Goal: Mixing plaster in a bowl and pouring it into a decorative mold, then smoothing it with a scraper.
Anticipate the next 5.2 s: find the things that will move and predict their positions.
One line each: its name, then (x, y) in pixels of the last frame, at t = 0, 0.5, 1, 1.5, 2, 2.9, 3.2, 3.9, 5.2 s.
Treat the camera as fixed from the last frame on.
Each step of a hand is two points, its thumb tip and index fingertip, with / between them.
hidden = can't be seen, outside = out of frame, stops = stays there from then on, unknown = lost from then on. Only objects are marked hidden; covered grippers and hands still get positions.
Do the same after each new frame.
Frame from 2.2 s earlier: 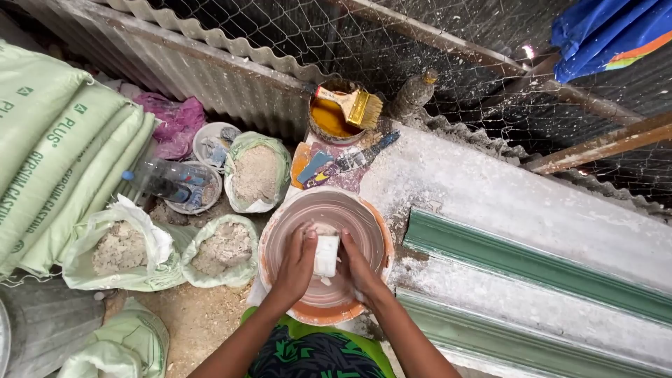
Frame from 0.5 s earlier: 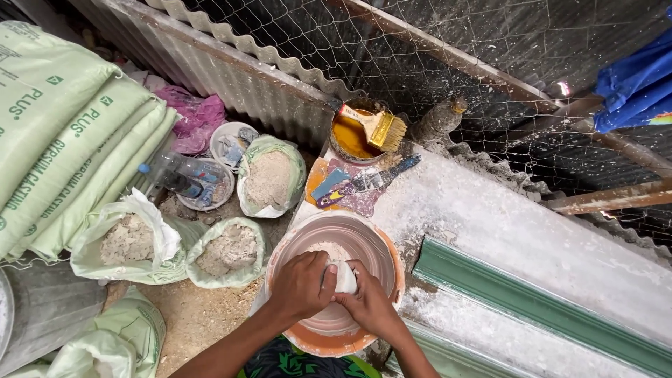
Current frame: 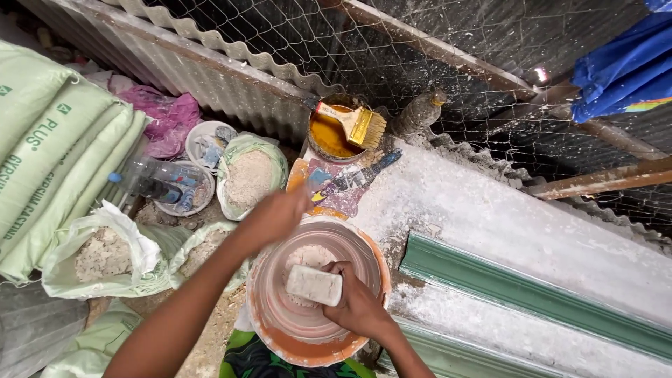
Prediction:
small white plastic cup: (314, 286) (305, 286) (308, 294) (326, 298) (315, 293) (323, 274) (321, 274) (377, 184) hidden
orange plastic mixing bowl: (318, 290) (318, 290) (318, 290) (318, 290) (318, 290) (318, 290) (318, 290) (318, 290) (341, 288)
purple-handled putty knife: (340, 184) (328, 187) (270, 316) (309, 354) (278, 363) (258, 347) (290, 344) (206, 238) hidden
left hand: (308, 196)/(311, 203) (313, 198)/(330, 187) (274, 336)/(266, 311) (316, 369)/(300, 345) (297, 373)/(284, 349) (270, 359)/(264, 340) (292, 352)/(283, 331) (225, 246)/(211, 226) (272, 248)/(280, 228)
right hand: (324, 310)/(331, 278) (312, 304)/(320, 270) (322, 296)/(307, 259) (334, 302)/(319, 257) (332, 295)/(319, 244) (338, 282)/(331, 238) (332, 280)/(334, 228) (404, 167)/(382, 178) (388, 251)/(377, 255)

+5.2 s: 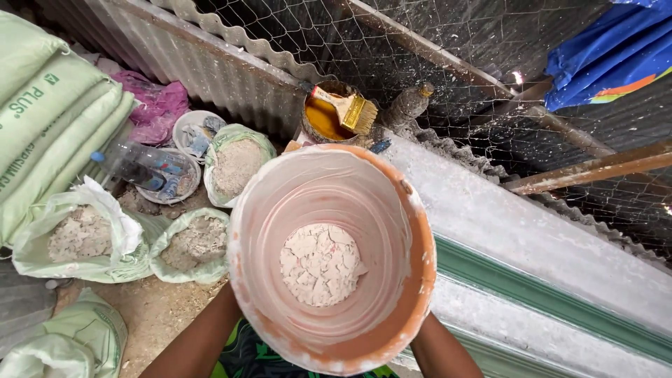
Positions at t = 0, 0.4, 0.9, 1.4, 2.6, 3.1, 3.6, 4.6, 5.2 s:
orange plastic mixing bowl: (331, 259) (334, 261) (320, 260) (315, 257) (320, 259) (333, 255) (330, 245) (325, 264) (317, 276)
purple-handled putty knife: hidden hidden (331, 176) (331, 176) (331, 176) (331, 176) (331, 176) (273, 306) (273, 270)
left hand: (265, 218)/(272, 202) (257, 207)/(275, 196) (282, 212)/(279, 207) (289, 238)/(276, 215) (305, 227)/(292, 187) (326, 231)/(316, 200) (259, 198)/(264, 191) (265, 286)/(277, 305) (310, 257)/(309, 259)
right hand: (375, 232)/(364, 237) (383, 220)/(366, 223) (370, 227)/(364, 224) (355, 234)/(359, 211) (366, 224)/(367, 219) (360, 271)/(366, 263) (374, 248)/(372, 218) (347, 236)/(338, 205) (342, 250)/(327, 225)

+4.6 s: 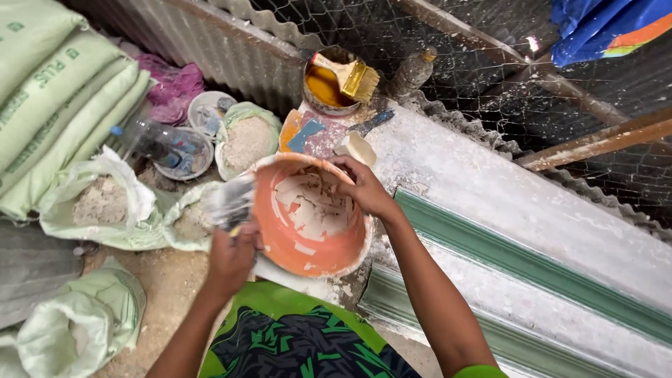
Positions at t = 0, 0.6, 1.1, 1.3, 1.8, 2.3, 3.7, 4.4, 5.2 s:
orange plastic mixing bowl: (310, 215) (299, 221) (281, 214) (277, 213) (274, 206) (282, 209) (278, 208) (274, 207) (272, 206)
purple-handled putty knife: (232, 218) (255, 214) (265, 212) (266, 198) hidden hidden (305, 259) hidden hidden
left hand: (247, 229)/(261, 252) (306, 221)/(307, 225) (295, 215)/(295, 206) (312, 205)/(311, 207) (318, 219)/(319, 218) (300, 220)/(298, 225) (333, 238)/(328, 238) (262, 243)/(263, 248) (244, 237)/(237, 246)
right hand: (336, 192)/(328, 162) (328, 203)/(314, 178) (304, 196)/(297, 174) (302, 191)/(296, 168) (297, 195)/(290, 170) (314, 197)/(307, 170) (312, 205)/(312, 179) stops

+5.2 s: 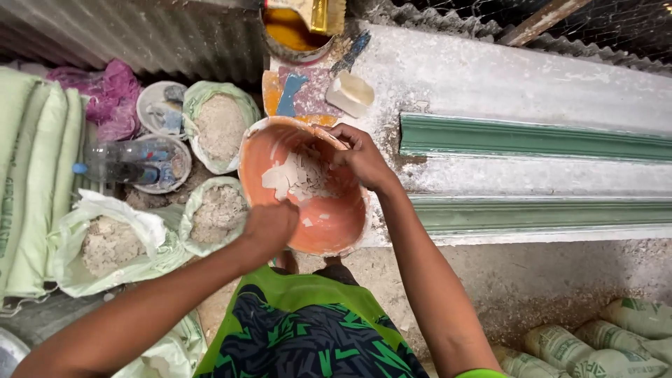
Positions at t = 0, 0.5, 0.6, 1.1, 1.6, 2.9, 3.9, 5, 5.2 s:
orange plastic mixing bowl: (304, 186) (306, 189) (303, 189) (302, 193) (312, 201) (318, 205) (309, 184) (332, 207) (325, 184)
purple-handled putty knife: hidden hidden hidden hidden (319, 223) (337, 222) (327, 192) (347, 225) (337, 204)
left hand: (283, 224)/(280, 235) (311, 216)/(302, 230) (306, 209)/(299, 218) (282, 196)/(282, 196) (340, 194)/(329, 199) (352, 198)/(347, 210) (316, 210)/(328, 198) (330, 239)/(338, 234) (325, 219)/(331, 212)
right hand: (338, 167)/(328, 143) (342, 169)/(332, 146) (338, 171)/(327, 149) (342, 176)/(329, 154) (344, 186)/(340, 160) (353, 200)/(355, 178) (340, 150)/(334, 132) (346, 146)/(344, 139) (368, 142)/(368, 135)

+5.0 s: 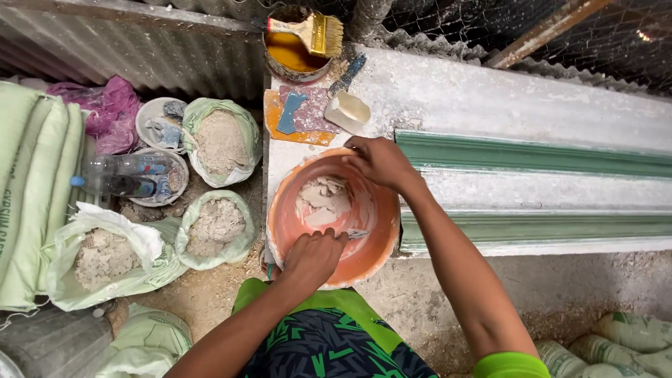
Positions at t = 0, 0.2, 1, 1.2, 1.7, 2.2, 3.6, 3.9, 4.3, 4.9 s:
orange plastic mixing bowl: (333, 217) (326, 195) (309, 200) (309, 199) (303, 197) (298, 196) (294, 189) (293, 190) (299, 185) (314, 196)
purple-handled putty knife: (346, 235) (338, 215) (347, 237) (323, 248) (349, 232) (305, 225) hidden hidden hidden (368, 200)
left hand: (331, 248)/(338, 245) (326, 229)/(332, 223) (349, 206)/(345, 218) (335, 230)/(331, 239) (358, 212)/(352, 210) (323, 192)/(320, 198) (291, 219)/(289, 227) (297, 222)/(295, 227) (282, 207)/(282, 211) (365, 178)/(371, 187)
right hand: (347, 159)/(345, 152) (368, 156)/(368, 149) (345, 181)/(333, 156) (337, 179)/(327, 153) (329, 174)/(319, 152) (313, 165)/(303, 146) (317, 161)/(307, 139) (316, 163)/(304, 142) (322, 155)/(314, 134) (360, 170)/(353, 152)

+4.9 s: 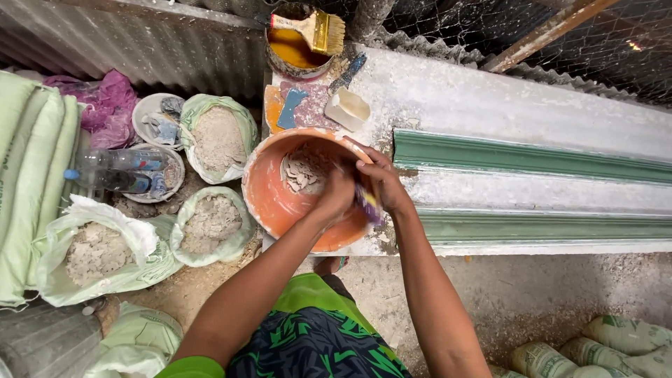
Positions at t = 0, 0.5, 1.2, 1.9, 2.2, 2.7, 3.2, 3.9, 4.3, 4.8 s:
orange plastic mixing bowl: (310, 190) (317, 172) (312, 171) (315, 177) (310, 179) (316, 186) (307, 187) (291, 182) (294, 178) (380, 195)
purple-handled putty knife: (363, 196) (339, 157) (291, 178) (352, 194) (360, 210) (304, 233) (316, 210) (294, 175) (289, 180) (298, 158)
left hand: (360, 173)/(366, 183) (344, 162)/(344, 162) (328, 160)/(329, 171) (355, 168)/(359, 178) (363, 191)/(364, 197) (322, 220)/(318, 225) (329, 197)/(323, 198) (291, 184)/(290, 190) (290, 189)/(278, 194) (302, 162)/(300, 152)
right hand: (355, 165)/(349, 148) (370, 149)/(364, 136) (355, 141)/(346, 126) (363, 150)/(356, 136) (357, 154)/(351, 141) (357, 154)/(351, 139) (338, 157)/(335, 144) (316, 146)/(313, 134) (320, 146)/(318, 127) (423, 222)/(422, 200)

